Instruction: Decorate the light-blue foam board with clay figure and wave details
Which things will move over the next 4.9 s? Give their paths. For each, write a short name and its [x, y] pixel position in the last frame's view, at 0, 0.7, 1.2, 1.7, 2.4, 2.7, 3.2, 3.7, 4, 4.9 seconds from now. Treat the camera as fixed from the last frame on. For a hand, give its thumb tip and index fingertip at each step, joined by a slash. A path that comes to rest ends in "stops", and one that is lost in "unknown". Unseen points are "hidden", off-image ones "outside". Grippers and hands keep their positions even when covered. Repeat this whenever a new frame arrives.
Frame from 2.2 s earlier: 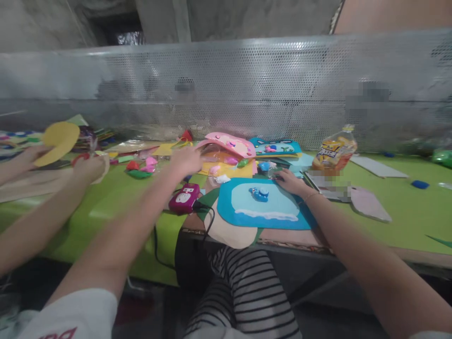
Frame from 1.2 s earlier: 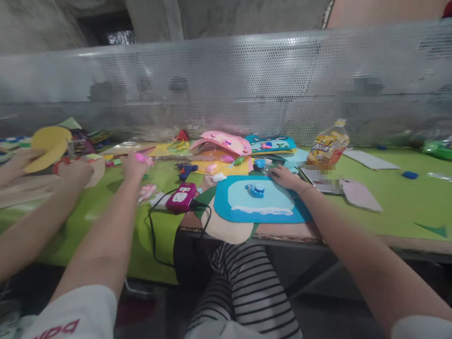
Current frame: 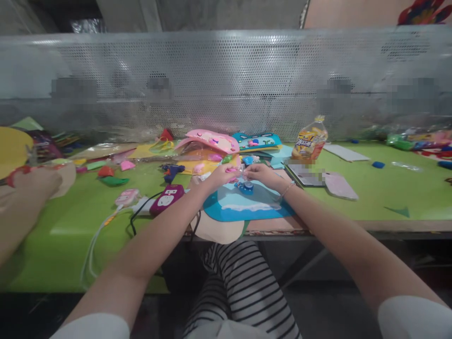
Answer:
pink clay in clear plastic bag: [232, 170] [238, 168] [237, 167] [234, 163] [233, 172] [234, 169] [235, 175] [234, 177] [235, 175] [233, 183]
left hand: [244, 173]/[239, 174] [241, 172]/[238, 177] [237, 171]/[237, 177] [235, 166]/[233, 164] [243, 176]/[234, 174] [239, 172]/[230, 168] [241, 171]/[237, 170] [238, 167]/[238, 169] [238, 167]/[238, 171] [239, 167]/[233, 176]
right hand: [242, 175]/[245, 178] [239, 176]/[243, 176] [245, 170]/[242, 172] [244, 168]/[238, 168] [243, 175]/[236, 178] [243, 171]/[238, 173] [240, 172]/[244, 165] [240, 173]/[242, 167] [240, 174]/[242, 169] [238, 172]/[243, 178]

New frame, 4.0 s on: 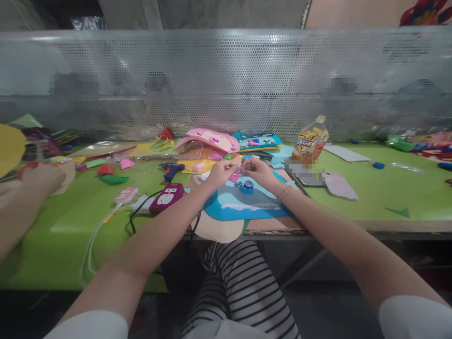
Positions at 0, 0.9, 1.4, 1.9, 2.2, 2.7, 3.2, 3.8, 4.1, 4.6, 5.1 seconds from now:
pink clay in clear plastic bag: [235, 174] [234, 182] [185, 169] stops
white clay in clear plastic bag: [205, 175] [205, 175] [216, 167] [227, 159] [234, 165] [235, 161] [238, 166] [241, 167] [241, 165] [238, 168] [236, 168]
left hand: [238, 167]/[238, 170] [239, 166]/[233, 175] [209, 170]/[211, 162] [232, 166]/[229, 156] [239, 162]/[232, 161] [240, 165]/[231, 161] [243, 170]/[237, 178] [243, 164]/[239, 170] [244, 164]/[238, 168] [245, 174]/[241, 161] [245, 175]/[242, 164]
right hand: [240, 173]/[243, 168] [238, 171]/[243, 177] [257, 158]/[255, 159] [246, 169]/[242, 164] [240, 177]/[237, 168] [243, 168]/[247, 172] [238, 177]/[245, 178] [246, 166]/[248, 169] [244, 165]/[251, 165] [244, 168]/[242, 167] [243, 171]/[240, 168]

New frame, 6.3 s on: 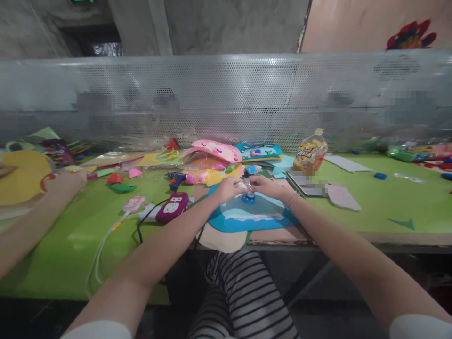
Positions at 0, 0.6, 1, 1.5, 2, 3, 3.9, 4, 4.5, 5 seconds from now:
white clay in clear plastic bag: [240, 185] [242, 187] [234, 178] [217, 180] [224, 179] [239, 177] stops
left hand: [249, 192]/[246, 187] [250, 192]/[247, 187] [238, 182]/[236, 174] [221, 186]/[222, 178] [220, 191]/[224, 188] [239, 183]/[243, 171] [246, 186]/[244, 175] [247, 185]/[242, 171] [246, 181]/[243, 180] [237, 173]/[239, 172]
right hand: [246, 189]/[248, 190] [247, 191]/[249, 190] [264, 163]/[267, 167] [264, 168]/[268, 167] unknown

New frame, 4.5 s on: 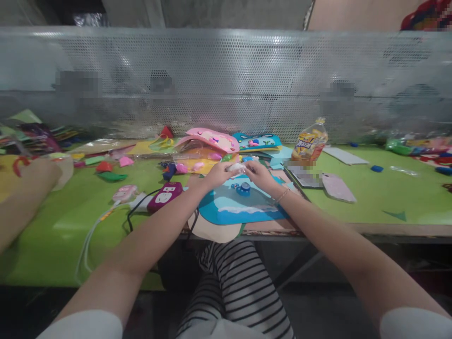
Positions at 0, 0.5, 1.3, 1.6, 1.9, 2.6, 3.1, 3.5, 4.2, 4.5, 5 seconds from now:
white clay in clear plastic bag: [237, 169] [236, 167] [235, 166] [234, 168] [235, 168] [235, 165] [236, 170] [234, 166] [218, 167] hidden hidden
left hand: [241, 172]/[239, 171] [233, 163]/[235, 163] [231, 160]/[234, 165] [233, 162]/[235, 166] [235, 163]/[237, 168] [232, 161]/[234, 165] [238, 165]/[237, 169] [230, 160]/[231, 164] [220, 167]/[215, 170] [218, 169]/[218, 168] [223, 181]/[216, 175]
right hand: [242, 169]/[246, 173] [248, 158]/[251, 167] [244, 166]/[246, 168] [241, 170]/[241, 170] [243, 172]/[246, 172] [252, 166]/[250, 166] [241, 164]/[249, 173] [256, 159]/[263, 161] [253, 161]/[251, 159] [253, 158]/[253, 157] [256, 160]/[260, 164]

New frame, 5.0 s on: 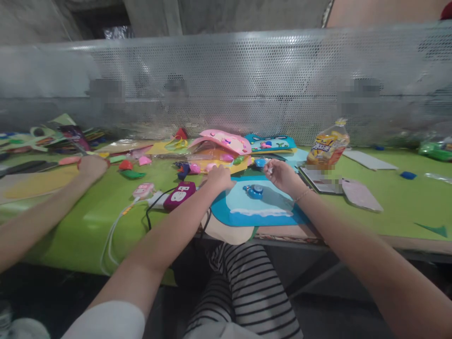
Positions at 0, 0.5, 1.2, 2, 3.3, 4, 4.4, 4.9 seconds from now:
white clay in clear plastic bag: hidden hidden [238, 171] [242, 175] [245, 175] [249, 177] [246, 176] [246, 172]
left hand: [235, 182]/[228, 176] [228, 173]/[229, 171] [247, 163]/[245, 167] [252, 169]/[250, 173] [252, 166]/[248, 173] [255, 167]/[252, 175] [250, 162]/[248, 172] [249, 164]/[247, 170]
right hand: [270, 162]/[274, 166] [271, 168]/[273, 162] [257, 165]/[256, 170] [251, 174]/[248, 175] [251, 173]/[258, 180] [252, 172]/[259, 180] [252, 171]/[259, 181] [256, 169]/[259, 179]

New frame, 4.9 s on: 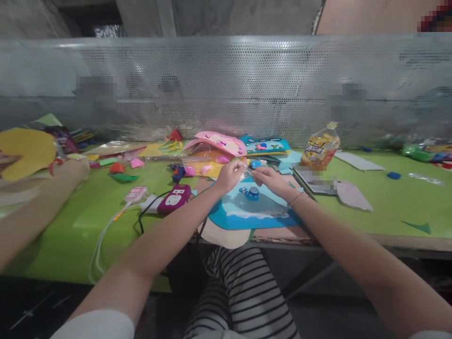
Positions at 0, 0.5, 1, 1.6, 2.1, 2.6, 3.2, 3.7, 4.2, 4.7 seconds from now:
white clay in clear plastic bag: [242, 174] [200, 186] hidden hidden hidden hidden hidden hidden hidden hidden
blue clay in clear plastic bag: [255, 164] [255, 164] [257, 164] [239, 166] [242, 170] [239, 168] [240, 169] [240, 169] [244, 171] [246, 178]
left hand: [245, 166]/[243, 172] [225, 175]/[228, 176] [236, 175]/[238, 168] [246, 169]/[241, 163] [247, 173]/[245, 168] [244, 170]/[242, 166] [245, 171]/[243, 166] [245, 171]/[243, 166] [248, 171]/[242, 176] [250, 174]/[246, 181]
right hand: [252, 172]/[255, 181] [258, 162]/[265, 166] [260, 157]/[266, 162] [254, 171]/[256, 177] [248, 177]/[253, 180] [290, 169]/[291, 165] [259, 165]/[260, 176] [251, 174]/[253, 178] [247, 177]/[252, 180] [246, 178]/[251, 181]

